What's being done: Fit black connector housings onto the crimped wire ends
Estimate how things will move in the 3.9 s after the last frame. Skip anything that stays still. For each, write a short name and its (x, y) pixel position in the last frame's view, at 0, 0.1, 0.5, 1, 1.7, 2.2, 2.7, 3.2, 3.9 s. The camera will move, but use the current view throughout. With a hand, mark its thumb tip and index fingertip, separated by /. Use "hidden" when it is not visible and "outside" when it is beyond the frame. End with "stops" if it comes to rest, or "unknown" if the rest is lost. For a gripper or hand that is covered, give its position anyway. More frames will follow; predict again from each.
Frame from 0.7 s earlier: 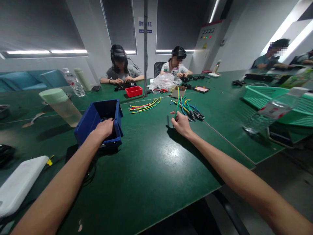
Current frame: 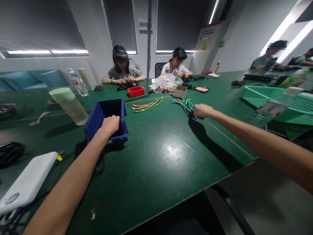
green-yellow crimped wire: hidden hidden hidden (148, 109) (146, 114) (168, 124) (177, 128) (180, 128) (179, 132)
black connector housing: hidden hidden hidden (131, 102) (141, 116) (148, 125) (151, 129) (156, 130) (158, 133)
left hand: (120, 123)/(119, 123) (119, 122)/(119, 122) (119, 118)/(118, 117) (135, 106)/(134, 102) (161, 138)/(162, 136) (150, 126)/(151, 124) (154, 130)/(155, 127) (158, 132)/(159, 129) (161, 135)/(163, 133)
right hand: (195, 115)/(196, 113) (194, 114)/(196, 112) (171, 113)/(171, 113) (148, 111)/(147, 111) (140, 115)/(141, 115) (153, 126)/(155, 129) (163, 129)/(162, 130) (165, 129)/(165, 131) (164, 134)/(163, 136)

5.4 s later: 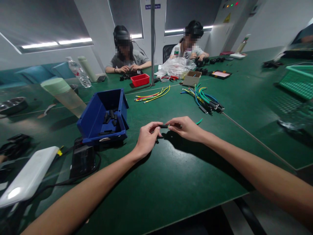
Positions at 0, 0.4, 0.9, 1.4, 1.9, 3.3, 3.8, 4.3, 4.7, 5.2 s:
green-yellow crimped wire: (185, 126) (185, 126) (185, 126) (186, 126) (186, 127) (186, 127) (193, 123) (192, 123) (193, 125) (189, 109)
black connector housing: (164, 126) (165, 126) (165, 127) (166, 127) (167, 130) (167, 128) (170, 125) (169, 128) (167, 132) (164, 125)
left hand: (161, 128)/(164, 125) (162, 128)/(165, 124) (163, 130)/(166, 126) (165, 131)/(167, 125) (167, 134)/(170, 130) (163, 131)/(165, 129) (165, 128)/(164, 128) (166, 131)/(166, 129) (167, 135)/(167, 135) (162, 127)/(162, 129)
right hand: (169, 128)/(165, 128) (169, 126)/(167, 129) (169, 128)/(165, 128) (170, 128)/(169, 129) (172, 131)/(170, 127) (172, 129)/(171, 130) (170, 129)/(171, 126) (170, 130)/(170, 127) (170, 133)/(171, 132) (168, 133)/(165, 132)

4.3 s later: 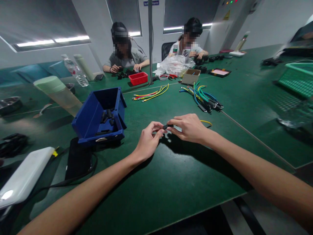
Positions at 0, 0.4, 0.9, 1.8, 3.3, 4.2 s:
green-yellow crimped wire: (191, 122) (192, 123) (187, 107) (177, 98) (195, 73) (200, 93)
black connector housing: (167, 127) (165, 131) (162, 124) (166, 125) (195, 97) hidden
left hand: (164, 130)/(164, 128) (165, 135)/(165, 135) (160, 126)/(160, 128) (165, 129)/(165, 128) (136, 100)/(135, 96) (117, 118)/(117, 120)
right hand: (168, 129)/(168, 126) (168, 133)/(169, 131) (166, 132)/(163, 131) (167, 122)/(167, 119) (193, 100)/(191, 95) (207, 103)/(206, 100)

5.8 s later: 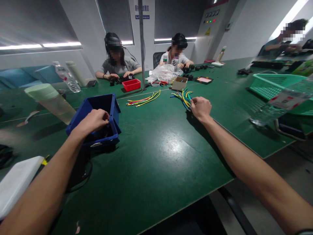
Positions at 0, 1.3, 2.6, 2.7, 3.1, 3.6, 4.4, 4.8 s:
left hand: (108, 123)/(109, 122) (156, 143)/(162, 144) (162, 146)/(165, 145) (162, 146)/(164, 145) (157, 146)/(162, 146) stops
right hand: (192, 101)/(192, 101) (175, 109)/(176, 110) (143, 114)/(143, 112) (142, 113)/(142, 110) (140, 107)/(139, 105) (141, 108)/(139, 108) (140, 109)/(142, 111) (140, 107)/(142, 111)

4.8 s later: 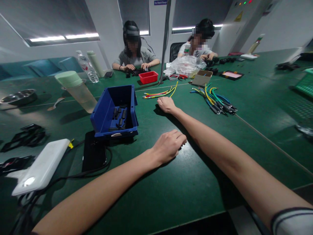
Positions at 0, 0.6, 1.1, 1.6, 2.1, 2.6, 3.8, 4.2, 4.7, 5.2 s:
green-yellow crimped wire: (173, 94) (172, 94) (172, 94) (173, 96) (173, 97) (173, 105) (222, 112) (215, 129) (227, 137) (223, 137)
left hand: (177, 143)/(183, 145) (177, 143)/(183, 145) (179, 143)/(183, 144) (178, 143)/(183, 145) (179, 143)/(183, 143) (175, 136)/(179, 138) (171, 130)/(173, 136) (170, 129)/(172, 132) (176, 129)/(174, 131) (177, 132)/(176, 132)
right hand: (159, 100)/(160, 105) (159, 101)/(160, 106) (157, 103)/(158, 106) (157, 105)/(159, 106) (161, 108)/(161, 108) (174, 119)/(168, 117) (190, 120)/(187, 121) (185, 126)/(185, 125) (185, 127)/(183, 128) (185, 131)/(183, 133)

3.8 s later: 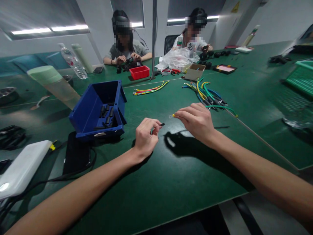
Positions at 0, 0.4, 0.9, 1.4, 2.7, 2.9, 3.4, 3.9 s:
green-yellow crimped wire: (206, 108) (199, 125) (210, 134) (206, 134) stops
left hand: (157, 127)/(158, 134) (156, 126)/(158, 130) (162, 127)/(160, 129) (163, 129)/(161, 130) (162, 132)/(163, 132) (162, 132)/(164, 131) (166, 131)/(168, 127) (166, 130)/(168, 127)
right hand: (176, 117)/(173, 118) (171, 123)/(172, 122) (171, 124)/(170, 126) (171, 128)/(170, 131) (171, 129)/(169, 130) (171, 129)/(170, 130) (171, 130)/(174, 130) (174, 128)/(173, 129)

